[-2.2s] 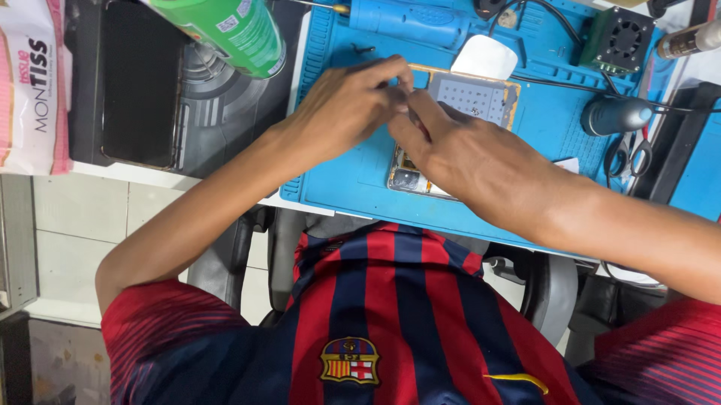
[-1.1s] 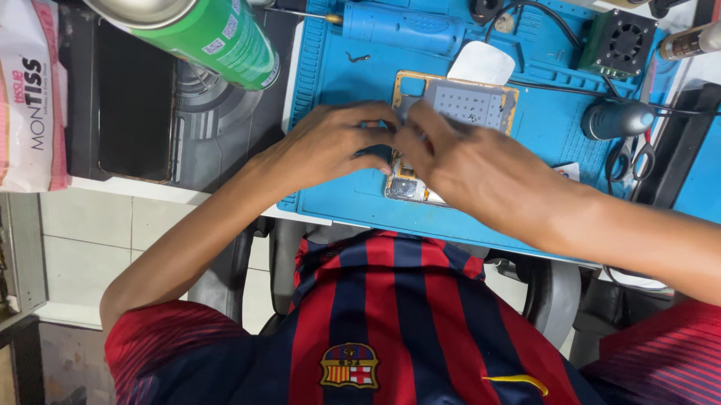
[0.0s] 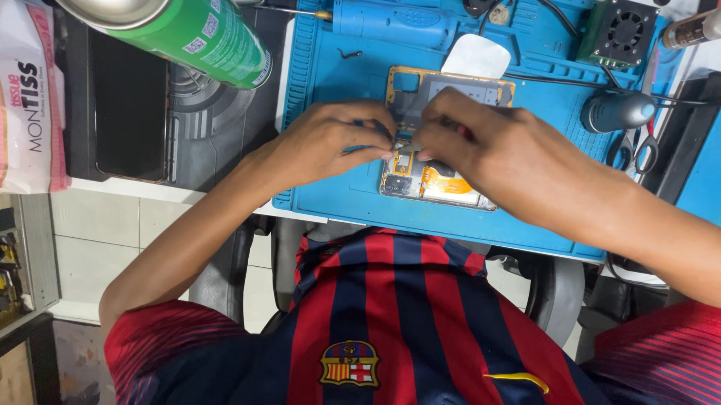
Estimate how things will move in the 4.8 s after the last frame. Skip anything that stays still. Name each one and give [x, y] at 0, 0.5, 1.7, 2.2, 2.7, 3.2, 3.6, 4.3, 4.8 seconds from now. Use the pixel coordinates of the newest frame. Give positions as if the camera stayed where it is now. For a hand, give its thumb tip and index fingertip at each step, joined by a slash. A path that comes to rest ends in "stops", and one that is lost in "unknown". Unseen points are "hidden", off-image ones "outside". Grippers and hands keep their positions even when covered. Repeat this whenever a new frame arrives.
silver precision screwdriver with red cap: [453, 130] [425, 164] hidden hidden hidden [409, 191] [428, 177] [419, 174] [430, 164]
left hand: [385, 159]/[389, 144] [384, 133]/[393, 118] [451, 105]/[465, 102] [367, 160]/[384, 147] [372, 194]/[379, 174] [375, 203]/[383, 181] [375, 203]/[386, 183] [374, 199]/[386, 183] [377, 190]/[384, 177]
right hand: [453, 163]/[426, 144] [414, 199]/[410, 175] [411, 214]/[397, 191] [428, 190]/[394, 176] [428, 185]/[399, 159] [433, 200]/[403, 187] [446, 196]/[408, 173] [445, 191]/[400, 170] [448, 185]/[411, 165]

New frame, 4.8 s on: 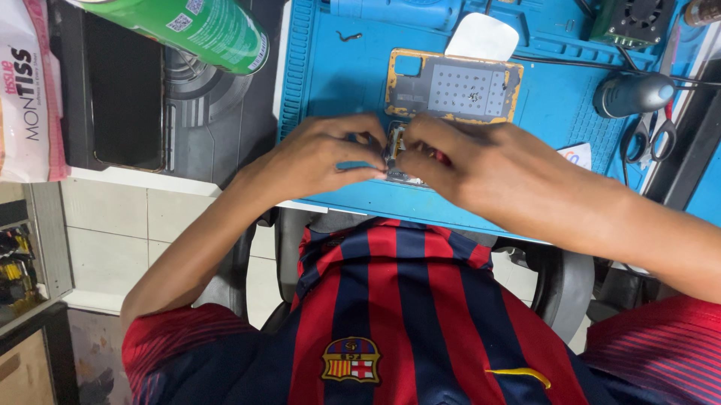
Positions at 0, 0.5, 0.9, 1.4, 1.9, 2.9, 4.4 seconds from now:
opened smartphone with orange ribbon cable: [442, 155] [446, 161] [446, 161] [446, 161] [453, 162] [450, 162] [457, 163]
silver precision screwdriver with red cap: [429, 152] [574, 73] [607, 96] [600, 106] [589, 122] [536, 159] [555, 137]
left hand: [377, 179]/[384, 166] [439, 84]/[439, 84] [460, 99]/[465, 89] [446, 103]/[454, 91] [391, 188]/[407, 164] [392, 181]/[416, 152] [388, 196]/[421, 115]
right hand: [448, 173]/[408, 152] [571, 86]/[577, 71] [610, 109]/[624, 87] [603, 119]/[620, 104] [585, 129]/[599, 120] [529, 162]/[545, 148] [557, 153]/[563, 150]

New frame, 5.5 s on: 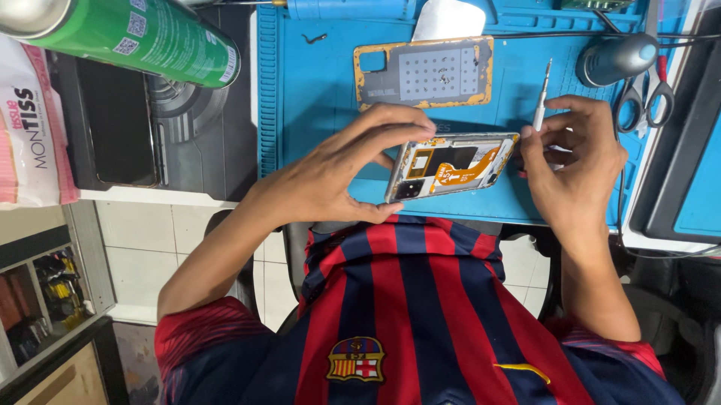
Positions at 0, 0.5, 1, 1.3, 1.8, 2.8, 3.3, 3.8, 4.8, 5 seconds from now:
opened smartphone with orange ribbon cable: [453, 165] [460, 166] [445, 168] [444, 186] [460, 202] [448, 195] [446, 196] [470, 142] [443, 139] [444, 138]
silver precision screwdriver with red cap: [539, 116] [538, 117] [536, 119] [531, 118] [527, 128] stops
left hand: [395, 212]/[430, 132] [427, 227]/[438, 114] [413, 197]/[408, 67] [374, 148]/[463, 60] [407, 137]/[521, 104] [399, 142]/[504, 93] [402, 133]/[503, 112] [404, 113]/[476, 130] [413, 148]/[409, 130] [412, 148]/[416, 127]
right hand: [527, 127]/[552, 111] [523, 126]/[548, 114] [515, 125]/[537, 108] [514, 127]/[533, 108] [550, 131]/[572, 113] [485, 144]/[512, 106] [485, 149]/[515, 120] [546, 105]/[577, 79] outside [545, 19]/[541, 12]

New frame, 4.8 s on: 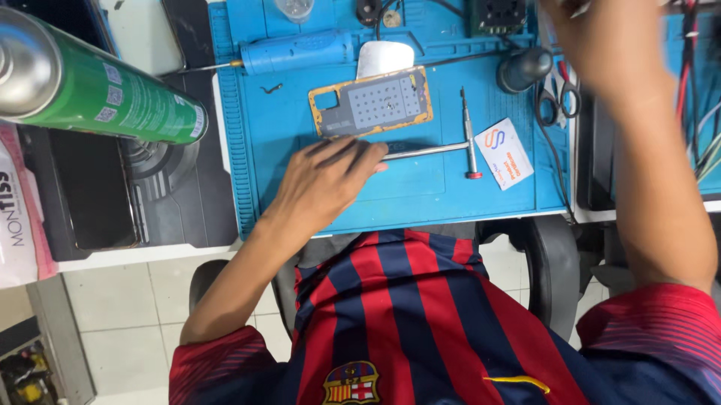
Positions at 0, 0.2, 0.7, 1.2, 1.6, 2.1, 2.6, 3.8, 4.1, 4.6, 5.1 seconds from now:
right hand: [547, 3]/[554, 9] [472, 42]/[468, 38] [473, 21]/[472, 16] [457, 16]/[460, 5] [474, 57]/[471, 48] [473, 145]/[458, 129] [476, 156]/[458, 137] [461, 162]/[454, 142] [456, 158]/[454, 144] [459, 66]/[452, 61] [473, 55]/[466, 51]

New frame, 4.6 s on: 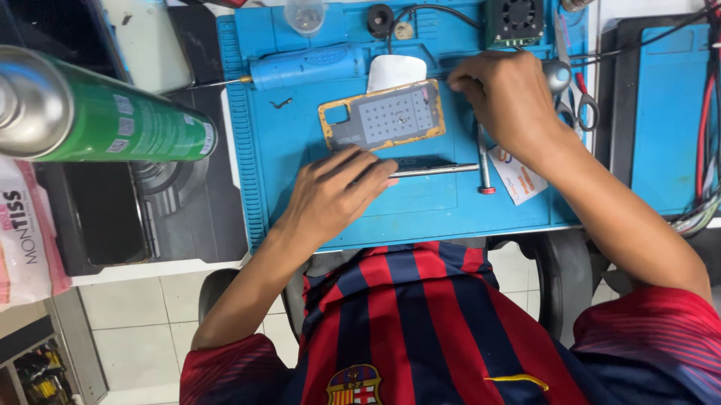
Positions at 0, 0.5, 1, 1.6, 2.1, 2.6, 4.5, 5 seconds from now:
opened smartphone with orange ribbon cable: [417, 171] [415, 169] [407, 169] [398, 212] [381, 190] [379, 191] [395, 191] [403, 191]
SIM card tray: hidden hidden hidden hidden [426, 157] [422, 136] [367, 101] [367, 101]
left hand: [391, 182]/[389, 165] [390, 181]/[390, 164] [391, 182]/[390, 164] [386, 210]/[398, 182] [372, 188]/[377, 159] [370, 189]/[373, 158] [383, 199]/[388, 170] [387, 201]/[390, 175]
right hand: [464, 81]/[456, 76] [478, 71]/[471, 67] [467, 171]/[461, 155] [460, 202]/[450, 193] [436, 162]/[424, 152] [429, 125]/[422, 120] unknown

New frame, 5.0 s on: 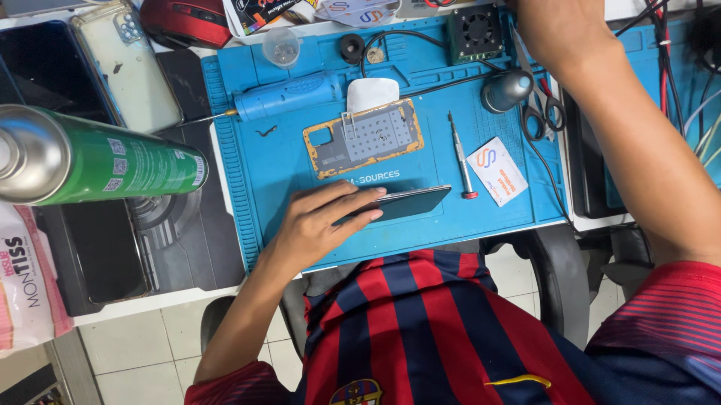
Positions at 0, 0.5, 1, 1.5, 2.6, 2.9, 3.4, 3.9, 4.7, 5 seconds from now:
opened smartphone with orange ribbon cable: [392, 206] [393, 206] [396, 206] [397, 206] [406, 204] stops
left hand: [378, 217]/[377, 192] [377, 218]/[376, 190] [377, 218]/[376, 199] [380, 216]/[373, 204] [387, 213]/[382, 200] stops

